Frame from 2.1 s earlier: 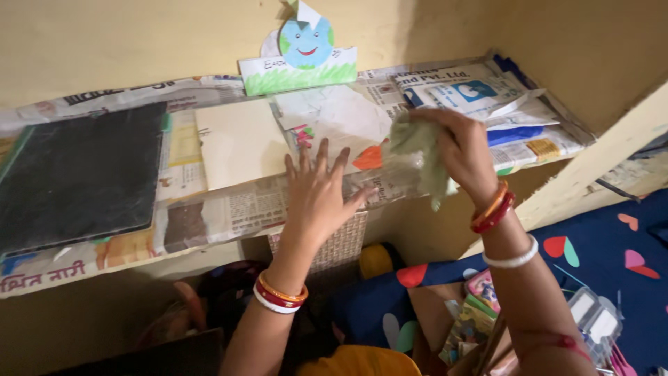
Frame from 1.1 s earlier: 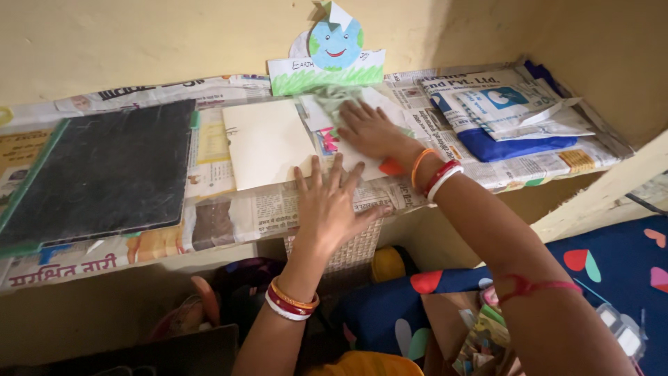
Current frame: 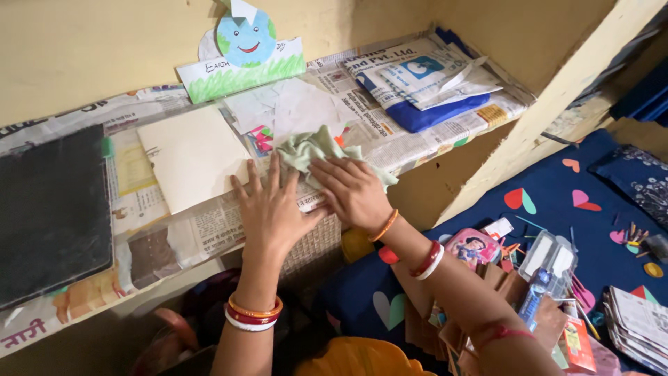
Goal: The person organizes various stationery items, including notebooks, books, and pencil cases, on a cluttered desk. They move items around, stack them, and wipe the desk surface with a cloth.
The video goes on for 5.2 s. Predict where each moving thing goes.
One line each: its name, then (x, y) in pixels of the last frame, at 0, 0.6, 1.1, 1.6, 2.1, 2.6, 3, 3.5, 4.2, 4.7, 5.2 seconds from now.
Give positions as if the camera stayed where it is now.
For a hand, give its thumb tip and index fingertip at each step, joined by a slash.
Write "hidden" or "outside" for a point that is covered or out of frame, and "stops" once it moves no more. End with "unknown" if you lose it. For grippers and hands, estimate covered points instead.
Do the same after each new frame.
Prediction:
light green cloth: (318, 153) (393, 137) (436, 178) (370, 173) (190, 199) (205, 200) (216, 202) (263, 206) (203, 148) (156, 133) (114, 168)
left hand: (327, 214)/(293, 163) (332, 217)/(295, 161) (332, 221)/(296, 153) (234, 255)/(169, 203) (218, 251)/(176, 205) (211, 259)/(173, 202) (225, 268)/(175, 202) (234, 253)/(170, 202) (253, 225)/(203, 187) (247, 228)/(187, 177) (243, 227)/(203, 188)
right hand: (325, 191)/(312, 164) (406, 160)/(399, 151) (467, 167)/(455, 164) (412, 133)/(398, 130) (167, 251)/(166, 212) (201, 250)/(193, 214) (214, 252)/(205, 216) (278, 200)/(278, 190) (188, 181)/(197, 151) (137, 169)/(148, 137) (117, 209)/(109, 173)

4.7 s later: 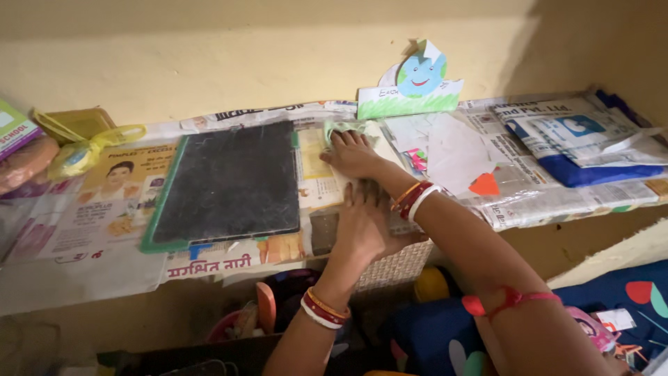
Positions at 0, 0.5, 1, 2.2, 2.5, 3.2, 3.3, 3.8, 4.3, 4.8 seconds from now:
light green cloth: (344, 132) (314, 151) (310, 189) (252, 144) (231, 136) (177, 192) (174, 201) (203, 211) (190, 147) (129, 153)
left hand: (425, 239)/(382, 177) (424, 238)/(389, 191) (408, 229)/(388, 180) (271, 225)/(189, 224) (272, 221)/(179, 234) (274, 222)/(180, 235) (274, 223)/(178, 236) (246, 232)/(156, 237) (213, 234)/(164, 231) (210, 238)/(162, 231)
right hand: (322, 156)/(334, 133) (307, 185)/(305, 154) (319, 212)/(331, 205) (256, 156)/(243, 138) (230, 147)/(223, 125) (193, 210)/(167, 185) (194, 219)/(165, 196) (200, 203)/(167, 200) (186, 159)/(191, 134) (138, 175)/(132, 156)

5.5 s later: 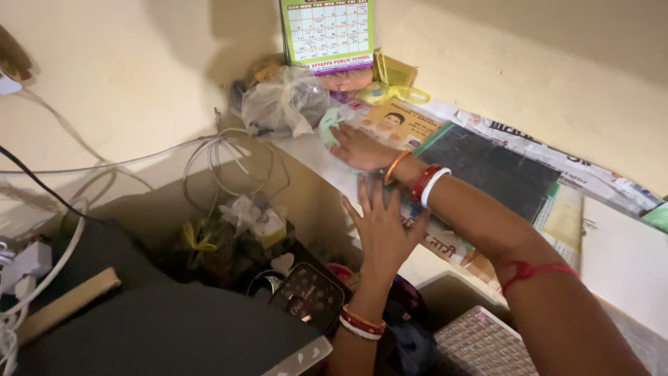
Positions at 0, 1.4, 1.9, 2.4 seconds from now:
light green cloth: (333, 128) (355, 172) (291, 143) (289, 153)
left hand: (425, 211)/(396, 187) (408, 212)/(352, 185) (359, 205)/(322, 196) (358, 200)/(336, 183)
right hand: (333, 153)/(330, 132) (377, 183)/(356, 168) (310, 152)/(298, 136) (293, 136)/(274, 122)

